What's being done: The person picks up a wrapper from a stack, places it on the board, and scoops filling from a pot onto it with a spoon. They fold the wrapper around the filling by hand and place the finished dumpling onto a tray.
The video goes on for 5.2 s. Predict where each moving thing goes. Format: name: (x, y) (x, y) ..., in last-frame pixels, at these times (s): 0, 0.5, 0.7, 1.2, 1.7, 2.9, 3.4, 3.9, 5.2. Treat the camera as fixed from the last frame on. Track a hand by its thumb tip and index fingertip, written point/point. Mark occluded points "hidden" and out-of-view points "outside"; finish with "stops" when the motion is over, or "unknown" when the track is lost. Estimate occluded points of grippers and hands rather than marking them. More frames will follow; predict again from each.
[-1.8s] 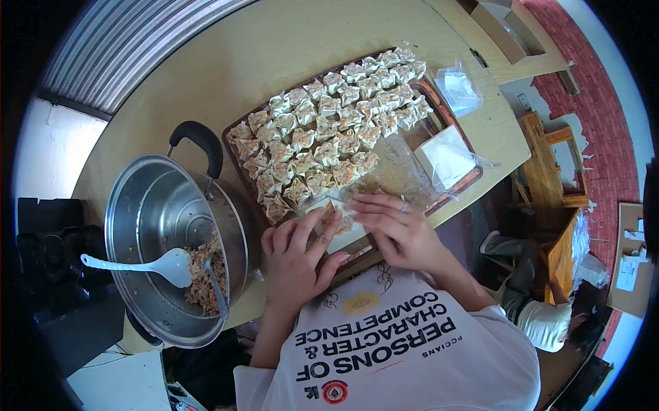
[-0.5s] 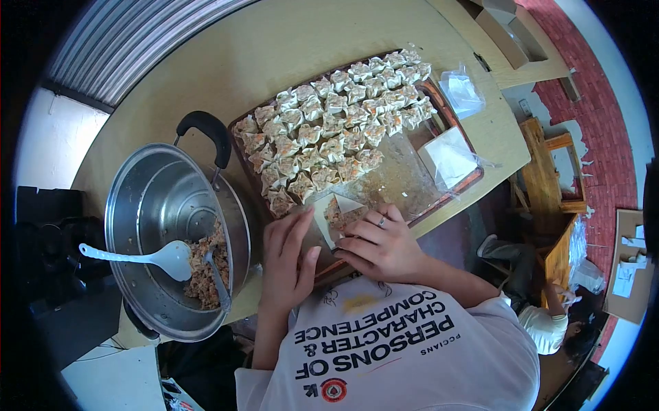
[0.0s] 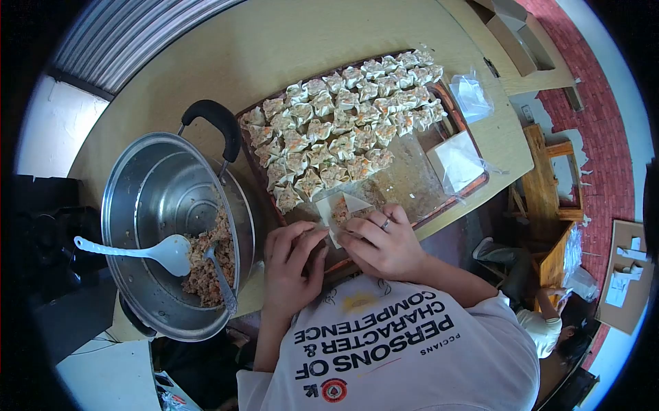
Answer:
left hand: (321, 252)/(325, 229) (321, 249)/(325, 227) (328, 242)/(328, 227) (335, 230)/(334, 221) (334, 230)/(336, 220) (347, 245)/(348, 217) (347, 247)/(349, 216) (345, 245)/(350, 222) (349, 245)/(348, 232)
right hand: (350, 251)/(345, 241) (350, 245)/(347, 236) (350, 242)/(349, 230) (354, 231)/(358, 221) (355, 223)/(362, 214) (385, 228)/(384, 216) (391, 232)/(385, 226) (392, 231)/(386, 224) (377, 226)/(374, 217)

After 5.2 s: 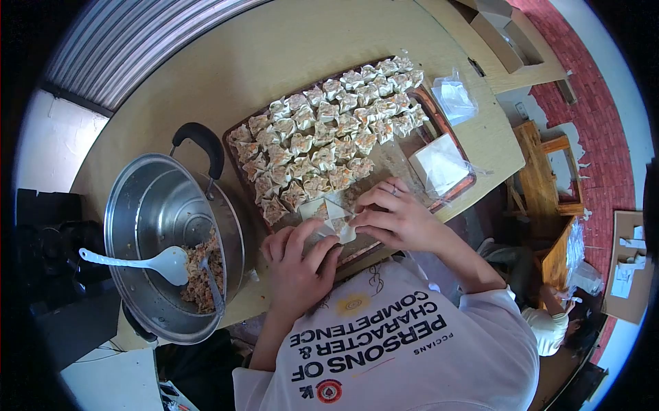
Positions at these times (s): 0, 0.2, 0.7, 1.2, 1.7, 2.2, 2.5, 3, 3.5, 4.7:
dumpling wrapper with meat filling: (329, 218) (328, 218) (326, 217) (324, 217) (321, 216) (321, 216) (321, 216) (322, 217) (320, 226) (336, 241)
left hand: (334, 252)/(332, 240) (331, 250)/(328, 237) (326, 248)/(323, 229) (323, 247)/(322, 225) (325, 249)/(325, 224) (323, 248)/(325, 224) (323, 248)/(325, 224) (319, 249)/(324, 225) (308, 251)/(301, 232) (315, 259)/(312, 236)
right hand: (361, 232)/(356, 224) (358, 233)/(353, 224) (349, 228)/(346, 222) (353, 233)/(348, 228) (343, 224)/(343, 218) (342, 222)/(344, 215) (338, 221)/(341, 212) (339, 219)/(343, 207) (346, 239)/(342, 218) (356, 230)/(362, 217)

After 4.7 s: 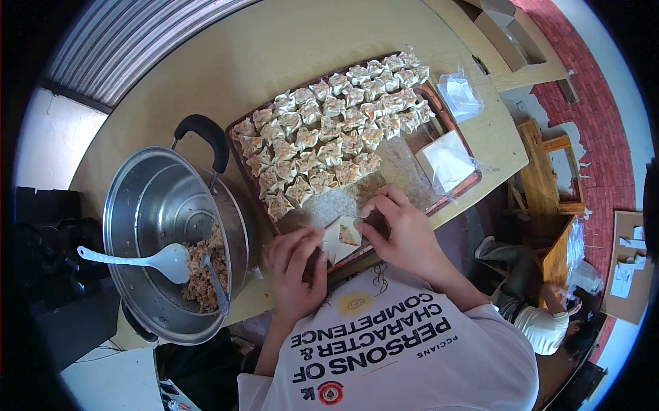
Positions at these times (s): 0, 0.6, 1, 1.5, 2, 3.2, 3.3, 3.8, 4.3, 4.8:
left hand: (321, 255)/(318, 232) (334, 268)/(333, 244) (333, 267)/(333, 244) (331, 266)/(333, 243) (333, 266)/(333, 244) (347, 254)/(344, 239) (346, 254)/(343, 239) (340, 257)/(340, 240) (330, 261)/(333, 241) (329, 258)/(332, 240)
right hand: (362, 226)/(369, 213) (359, 234)/(361, 226) (356, 241)/(351, 238) (367, 254)/(353, 251) (370, 260)/(345, 245) (367, 249)/(362, 243) (367, 248)/(362, 241) (362, 245)/(360, 241) (359, 244)/(358, 241) (353, 251)/(348, 243)

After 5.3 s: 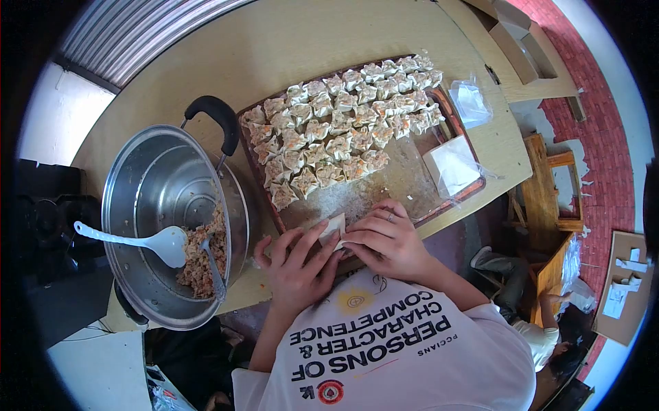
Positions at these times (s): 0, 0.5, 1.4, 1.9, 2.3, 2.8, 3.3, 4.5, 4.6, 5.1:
left hand: (332, 255)/(334, 237) (331, 252)/(336, 238) (330, 252)/(335, 240) (332, 253)/(337, 238) (320, 252)/(320, 228) (312, 238)/(313, 226) (321, 244)/(323, 231) (325, 260)/(316, 250) (322, 260)/(314, 252) (324, 256)/(322, 243)
right hand: (350, 245)/(349, 238) (355, 225)/(345, 213) (353, 232)/(340, 228) (365, 247)/(345, 239) (357, 247)/(341, 238) (359, 248)/(340, 239) (357, 247)/(341, 239) stops

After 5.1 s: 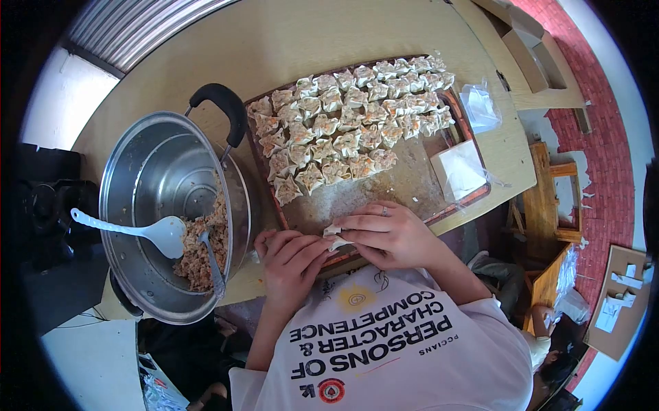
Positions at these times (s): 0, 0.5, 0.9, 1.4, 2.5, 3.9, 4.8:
left hand: (326, 254)/(325, 240) (330, 253)/(330, 241) (329, 252)/(329, 240) (331, 251)/(330, 239) (326, 250)/(333, 226) (321, 237)/(336, 216) (329, 243)/(335, 223)
right hand: (357, 243)/(345, 237) (360, 245)/(346, 236) (356, 249)/(341, 232) (359, 240)/(348, 232) (355, 239)/(341, 226) (359, 246)/(357, 228) (359, 238)/(350, 225)

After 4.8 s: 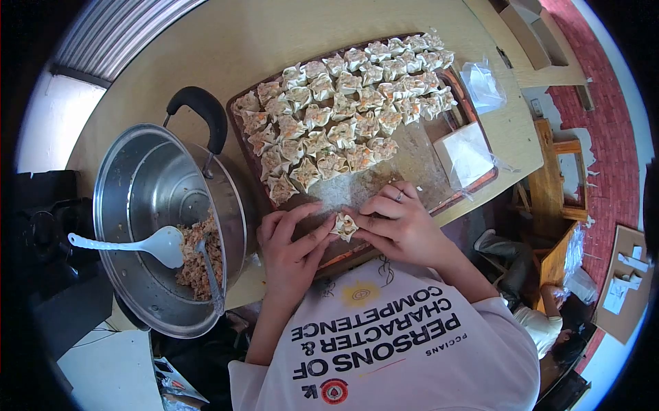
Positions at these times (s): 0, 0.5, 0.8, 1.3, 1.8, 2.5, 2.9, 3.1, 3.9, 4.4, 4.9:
dumpling wrapper with meat filling: (344, 226) (343, 227) (348, 220) (349, 219) (347, 218) (350, 219) stops
metal spoon: (211, 273) (211, 273) (211, 273) (211, 273) (211, 273) (211, 273) (211, 273) (211, 273) (211, 273) (202, 254) (194, 237)
left hand: (331, 240)/(335, 220) (329, 239)/(337, 223) (331, 248)/(331, 229) (332, 237)/(337, 211) (331, 235)/(335, 220) (328, 245)/(331, 229) (323, 233)/(334, 209) (334, 226)/(337, 203) (338, 228)/(338, 207) (328, 234)/(326, 211) (331, 233)/(332, 213)
right hand: (362, 233)/(351, 221) (360, 230)/(352, 225) (368, 219)/(359, 202) (365, 229)/(358, 205) (362, 229)/(350, 208) (372, 222)/(380, 174) (370, 225)/(379, 196) (373, 225)/(367, 200) (384, 218)/(370, 193) (223, 285)/(219, 275) (173, 207)/(174, 200)

